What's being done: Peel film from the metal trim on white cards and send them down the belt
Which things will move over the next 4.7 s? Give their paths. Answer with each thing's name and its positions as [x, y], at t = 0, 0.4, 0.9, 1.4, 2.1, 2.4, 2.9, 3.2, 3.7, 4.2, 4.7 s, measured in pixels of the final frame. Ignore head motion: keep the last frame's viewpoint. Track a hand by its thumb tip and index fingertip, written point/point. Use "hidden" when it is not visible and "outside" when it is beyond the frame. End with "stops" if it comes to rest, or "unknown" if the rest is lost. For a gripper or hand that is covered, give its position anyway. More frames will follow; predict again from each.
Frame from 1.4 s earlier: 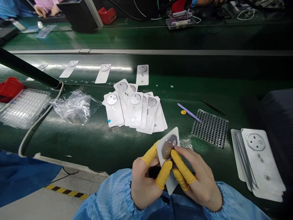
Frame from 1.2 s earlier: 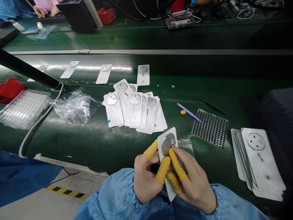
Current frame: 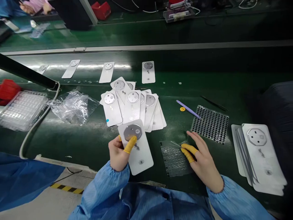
white card with metal trim: [136, 147] [162, 160] [166, 168] [160, 163] [157, 164] [170, 168] [171, 166] [174, 166] [172, 165] [177, 168] [177, 171]
clear plastic film sheet: [176, 158] [188, 154] [185, 149] [178, 150] [200, 150] stops
left hand: [138, 139]/[135, 137] [162, 149]/[165, 142] [168, 151]/[171, 150] [161, 151]/[164, 144] [158, 158]/[157, 137] [173, 165]/[174, 152] [174, 165]/[176, 160] [178, 170]/[180, 157] [175, 166]/[178, 163] [176, 159]/[174, 141] [174, 161]/[175, 143]
right hand: [188, 151]/[183, 146] [188, 144]/[184, 136] [173, 151]/[166, 147] [172, 143]/[170, 143] [182, 153]/[180, 147] [184, 164]/[175, 156] [185, 166]/[174, 154] [184, 171]/[177, 158] [176, 176]/[171, 151] [183, 170]/[180, 150] [179, 174]/[176, 155]

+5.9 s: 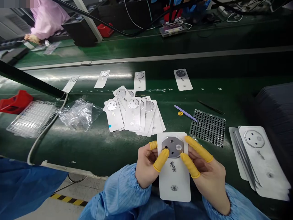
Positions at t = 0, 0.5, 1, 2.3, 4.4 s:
white card with metal trim: [174, 166] [173, 173] [175, 176] [263, 159] [263, 159]
white card with metal trim: [183, 79] [183, 79] [183, 79] [183, 79] [205, 77]
clear plastic film sheet: [197, 153] [197, 153] [197, 153] [190, 157] [177, 149]
left hand: [171, 151]/[172, 149] [169, 158]/[171, 169] [177, 154]/[170, 165] [178, 169]/[179, 169] [203, 76]/[195, 60]
right hand: [181, 159]/[187, 145] [181, 164]/[184, 152] [182, 159]/[179, 142] [189, 175]/[183, 164] [215, 145]/[218, 140]

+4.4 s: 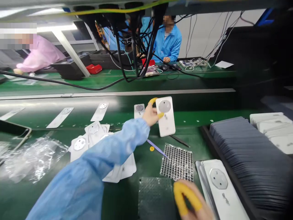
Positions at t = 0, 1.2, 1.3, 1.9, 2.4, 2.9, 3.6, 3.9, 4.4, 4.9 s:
white card with metal trim: [166, 116] [139, 214] [140, 216] [138, 213] [93, 202] [126, 212] outside outside outside outside
clear plastic film sheet: [156, 197] [156, 197] [156, 197] [156, 197] [157, 199] [158, 186] [150, 179] [152, 180] [144, 187] [144, 187]
left hand: [164, 115]/[158, 102] [142, 214]/outside outside/[144, 219] [142, 210]/outside [94, 191]/[100, 182] [135, 206]/[135, 190] [133, 216]/[139, 211] [131, 215]/[137, 212] outside/[128, 212] outside
right hand: [176, 191]/[175, 185] outside/[146, 201] outside/[148, 204] outside/[143, 196] [158, 203]/[155, 188] [157, 193]/[153, 181] [143, 214]/[132, 208] [141, 203]/[136, 198] outside/[127, 211] outside/[133, 207]

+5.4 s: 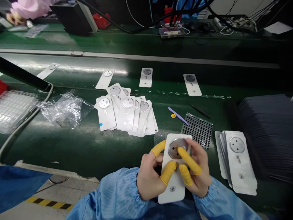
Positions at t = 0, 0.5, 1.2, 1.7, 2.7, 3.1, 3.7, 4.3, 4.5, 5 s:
white card with metal trim: [175, 168] [180, 168] [240, 163] [242, 161] stops
white card with metal trim: [192, 85] [192, 85] [195, 89] [188, 108] [160, 183] [156, 172] [144, 160] [165, 163] stops
clear plastic film sheet: [163, 142] [163, 142] [163, 142] [168, 145] [162, 144] stops
left hand: [176, 165]/[173, 150] [189, 150]/[184, 149] [204, 83]/[201, 68] unknown
right hand: [180, 163]/[183, 147] [188, 158]/[191, 141] [251, 156]/[253, 143] [183, 155]/[178, 152] [162, 162]/[155, 155] [162, 161]/[155, 158] [165, 153]/[164, 150] [169, 168]/[161, 154] [164, 172]/[159, 160] [170, 165]/[167, 150]

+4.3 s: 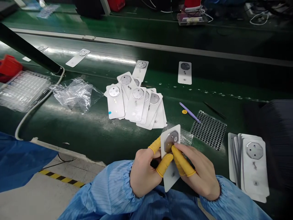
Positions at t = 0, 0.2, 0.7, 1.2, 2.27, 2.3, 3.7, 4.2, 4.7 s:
white card with metal trim: [171, 158] [170, 157] [176, 157] [153, 167] [160, 163] [159, 163] [157, 163] [159, 160] [159, 157]
clear plastic film sheet: [182, 138] [182, 138] [182, 138] [179, 136] [181, 152] [180, 153] [177, 161] [176, 158] [165, 148]
left hand: [171, 156]/[169, 162] [170, 154]/[167, 164] [169, 149]/[165, 134] [158, 152]/[158, 146] [163, 154]/[162, 159] [163, 154]/[162, 158] [163, 155]/[162, 157] [163, 152]/[165, 151] [160, 152]/[162, 149]
right hand: [180, 164]/[175, 149] [173, 166]/[169, 154] [180, 161]/[180, 145] [176, 150]/[171, 142] [165, 149]/[164, 149] [166, 148]/[164, 148] [166, 150]/[163, 151] [167, 152]/[163, 147] [171, 143]/[169, 141]

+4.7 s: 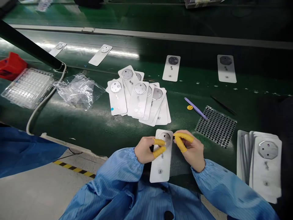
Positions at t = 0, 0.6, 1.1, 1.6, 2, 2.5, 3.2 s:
white card with metal trim: [162, 156] [175, 166] [179, 168] [183, 168] [184, 168] [182, 162] [187, 163]
left hand: [163, 149]/[165, 145] [177, 161]/[176, 158] [181, 162]/[177, 164] [185, 166]/[188, 157] [184, 169]/[190, 156] [180, 163]/[182, 159] [193, 148]/[188, 141]
right hand: [175, 140]/[172, 138] [187, 166]/[181, 153] [189, 167]/[182, 155] [190, 166]/[187, 153] [191, 169]/[186, 154] [183, 168]/[182, 147] [192, 155]/[200, 138]

